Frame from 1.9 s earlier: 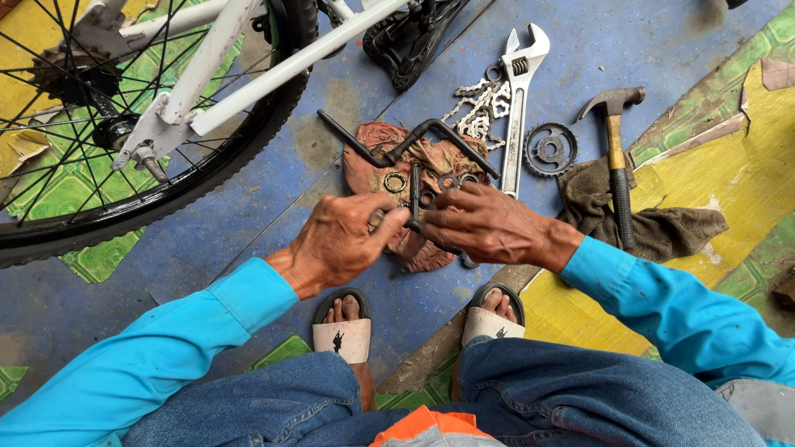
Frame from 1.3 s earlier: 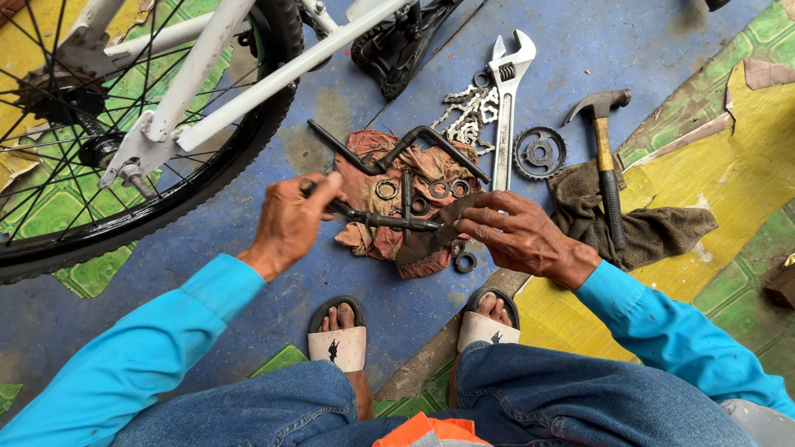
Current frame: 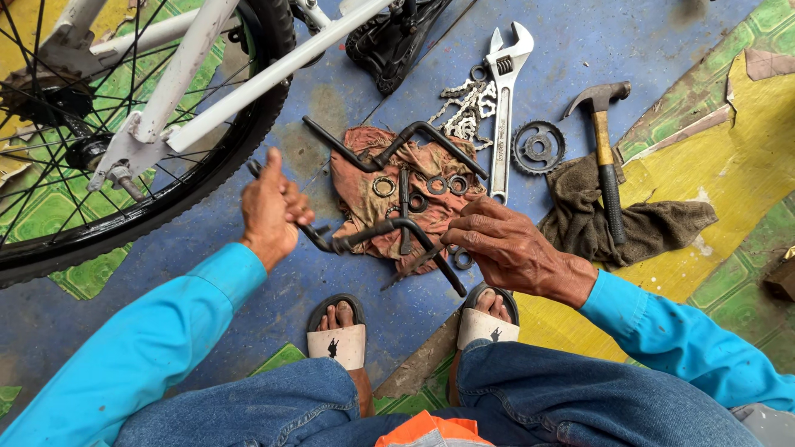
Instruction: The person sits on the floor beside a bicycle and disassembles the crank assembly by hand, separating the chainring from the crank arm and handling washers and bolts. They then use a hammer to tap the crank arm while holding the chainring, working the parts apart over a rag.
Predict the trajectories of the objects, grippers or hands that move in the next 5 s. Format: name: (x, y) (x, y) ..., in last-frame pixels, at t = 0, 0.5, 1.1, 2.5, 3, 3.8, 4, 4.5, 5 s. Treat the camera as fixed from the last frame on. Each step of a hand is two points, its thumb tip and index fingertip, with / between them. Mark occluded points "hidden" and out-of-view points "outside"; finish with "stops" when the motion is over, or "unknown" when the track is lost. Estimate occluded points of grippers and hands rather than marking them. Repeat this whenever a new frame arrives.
black one-piece crank with threaded spindle: (358, 237) (338, 223) (344, 246) (331, 256) (341, 248) (345, 208) (346, 211) (366, 231) (378, 243)
large solid grey chainring: (420, 262) (430, 287) (576, 125) (575, 45) stops
small black chainring with cutouts: (538, 148) (538, 148) (538, 148) (534, 144) (529, 163) (475, 246) (471, 246) (449, 250) (413, 243)
left hand: (268, 150)/(278, 188) (235, 130)/(243, 176) (289, 149)/(275, 199) (324, 190)/(299, 225) (289, 164)/(273, 218) (215, 126)/(231, 180) (217, 128)/(234, 181) (257, 139)/(263, 192) (329, 161)/(319, 216)
right hand: (470, 250)/(445, 240) (480, 264)/(463, 253) (640, 97)/(631, 89) (520, 192)/(521, 102) (503, 205)/(524, 121) (490, 284)/(473, 204) (484, 285)/(468, 205) (452, 298)/(452, 202) (410, 297)/(418, 196)

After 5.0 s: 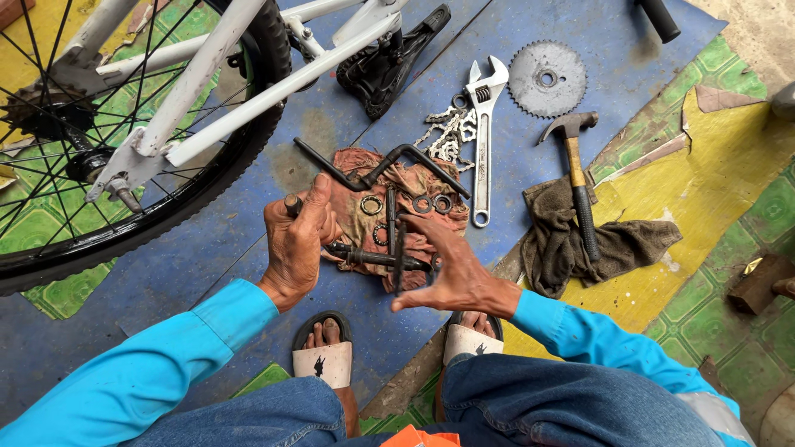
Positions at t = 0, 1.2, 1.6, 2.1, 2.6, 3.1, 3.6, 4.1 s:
black one-piece crank with threaded spindle: (366, 257) (366, 261) (355, 258) (368, 278) (364, 267) (362, 261) (352, 249) (347, 244)
small black chainring with cutouts: (400, 258) (373, 258) (366, 257) (346, 269) (341, 262) (337, 261) (325, 250) (321, 247)
left hand: (320, 179)/(309, 231) (333, 188)/(314, 235) (336, 190)/(313, 235) (307, 181)/(291, 229) (283, 172)/(275, 220) (269, 170)/(266, 216) (250, 165)/(251, 212) (245, 163)/(246, 211)
right hand: (397, 312)/(405, 214) (357, 314)/(381, 233) (345, 310)/(379, 242) (463, 225)/(468, 220) (443, 261)/(442, 248) (446, 260)/(441, 249) (460, 252)/(457, 248) (463, 248)/(462, 248)

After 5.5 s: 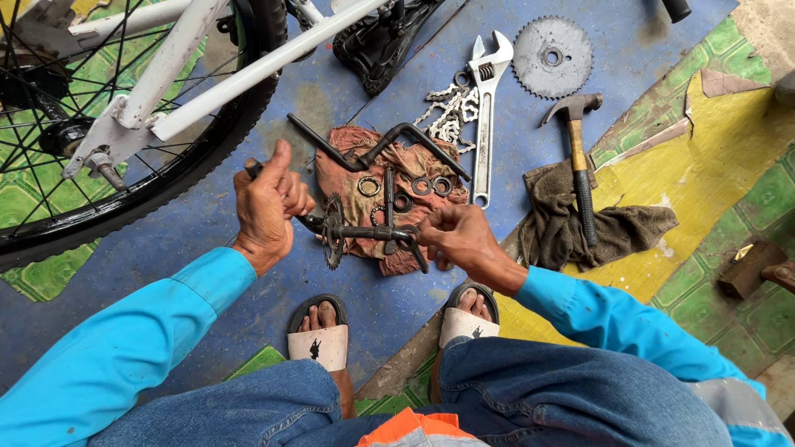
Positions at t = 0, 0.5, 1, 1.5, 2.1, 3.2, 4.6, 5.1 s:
black one-piece crank with threaded spindle: (358, 232) (365, 249) (367, 245) (376, 276) (378, 278) (354, 234) (355, 238) (366, 245)
small black chainring with cutouts: (333, 231) (343, 245) (340, 243) (352, 265) (354, 266) (325, 234) (328, 236) (343, 242)
thin metal washer: (411, 235) (387, 256) (351, 241) (352, 265) (354, 266) hidden hidden hidden
black ring nut: hidden hidden hidden hidden hidden (446, 259) (412, 253) (404, 249)
left hand: (279, 142)/(267, 196) (272, 138)/(270, 191) (258, 132)/(260, 187) (295, 139)/(288, 197) (299, 144)/(290, 199) (251, 133)/(249, 186) (273, 139)/(263, 190) (307, 148)/(289, 197)
right hand: (423, 234)/(424, 239) (396, 281)/(394, 222) (401, 291)/(389, 239) (380, 264)/(368, 243) (382, 276)/(366, 245) (451, 274)/(444, 242) (411, 271)/(416, 240) (407, 266)/(409, 240)

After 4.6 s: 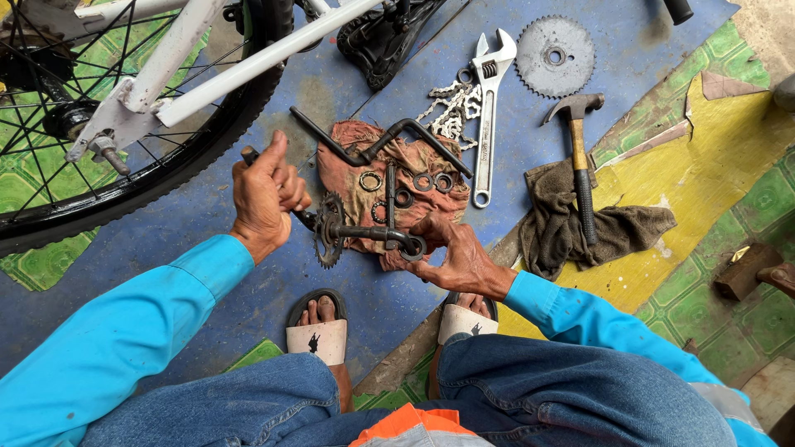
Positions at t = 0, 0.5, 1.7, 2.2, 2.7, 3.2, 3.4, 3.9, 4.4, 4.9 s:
small black chainring with cutouts: (329, 230) (344, 236) (341, 235) (346, 236) stops
black ring nut: (412, 248) (406, 244) (388, 241) (372, 239) (360, 239) hidden hidden hidden (358, 241) (359, 241)
left hand: (276, 131)/(264, 182) (310, 141)/(291, 189) (318, 149)/(296, 196) (341, 163)/(315, 206) (341, 175)/(313, 214) (347, 182)/(323, 219) stops
right hand: (412, 267)/(417, 236) (407, 261)/(410, 236) (385, 262)/(386, 229) (367, 257)/(379, 228) (355, 259)/(369, 226) (351, 255)/(367, 225) (352, 253)/(365, 226) (353, 249)/(367, 241) (353, 265)/(367, 226) (355, 253)/(364, 230)

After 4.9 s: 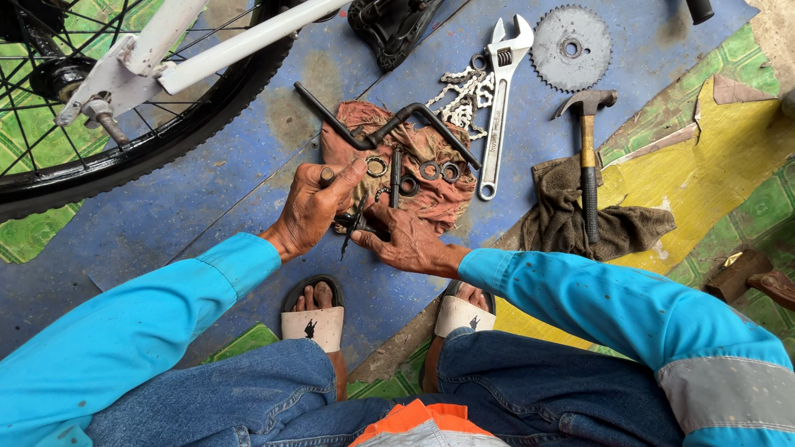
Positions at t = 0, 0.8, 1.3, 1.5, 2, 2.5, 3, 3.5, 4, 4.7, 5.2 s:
left hand: (359, 167)/(327, 204) (364, 168)/(330, 205) (363, 167)/(331, 204) (364, 167)/(330, 204) (366, 170)/(336, 206) (367, 170)/(336, 209) (368, 171)/(339, 210) (370, 172)/(340, 208) (374, 171)/(341, 209) (380, 155)/(359, 192) (378, 156)/(366, 189)
right hand: (356, 240)/(365, 216) (361, 242)/(376, 222) (358, 245)/(373, 216) (360, 234)/(373, 231) (360, 233)/(369, 231) (363, 225)/(365, 234) (363, 235)/(370, 229) (359, 239)/(369, 218) (359, 242)/(374, 224) (358, 219)/(359, 222) (361, 212)/(359, 230)

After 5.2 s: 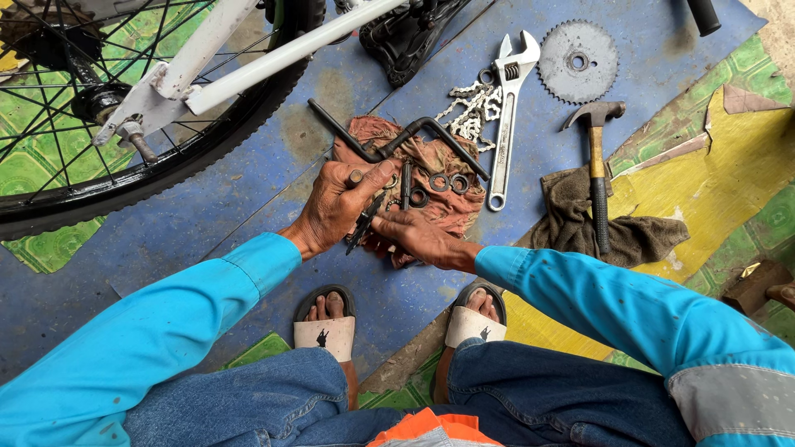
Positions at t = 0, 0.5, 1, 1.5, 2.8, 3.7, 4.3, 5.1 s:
black one-piece crank with threaded spindle: (369, 225) (368, 225) (369, 226) (373, 226) (373, 226) (236, 262) stops
small black chainring with cutouts: (364, 223) (364, 224) (365, 223) (365, 224) (366, 226) hidden hidden (199, 268)
left hand: (389, 169)/(377, 201) (389, 170)/(377, 203) (389, 171)/(379, 201) (390, 173)/(377, 203) (394, 176)/(382, 206) (305, 216)/(280, 217) (296, 218)/(283, 190) (350, 154)/(342, 169)
right hand: (371, 223)/(370, 240) (370, 225)/(370, 238) (371, 226)/(371, 235) (364, 239)/(372, 230) (370, 237)/(379, 239) (429, 222)/(414, 207) (442, 218)/(440, 209) (452, 228)/(441, 202)

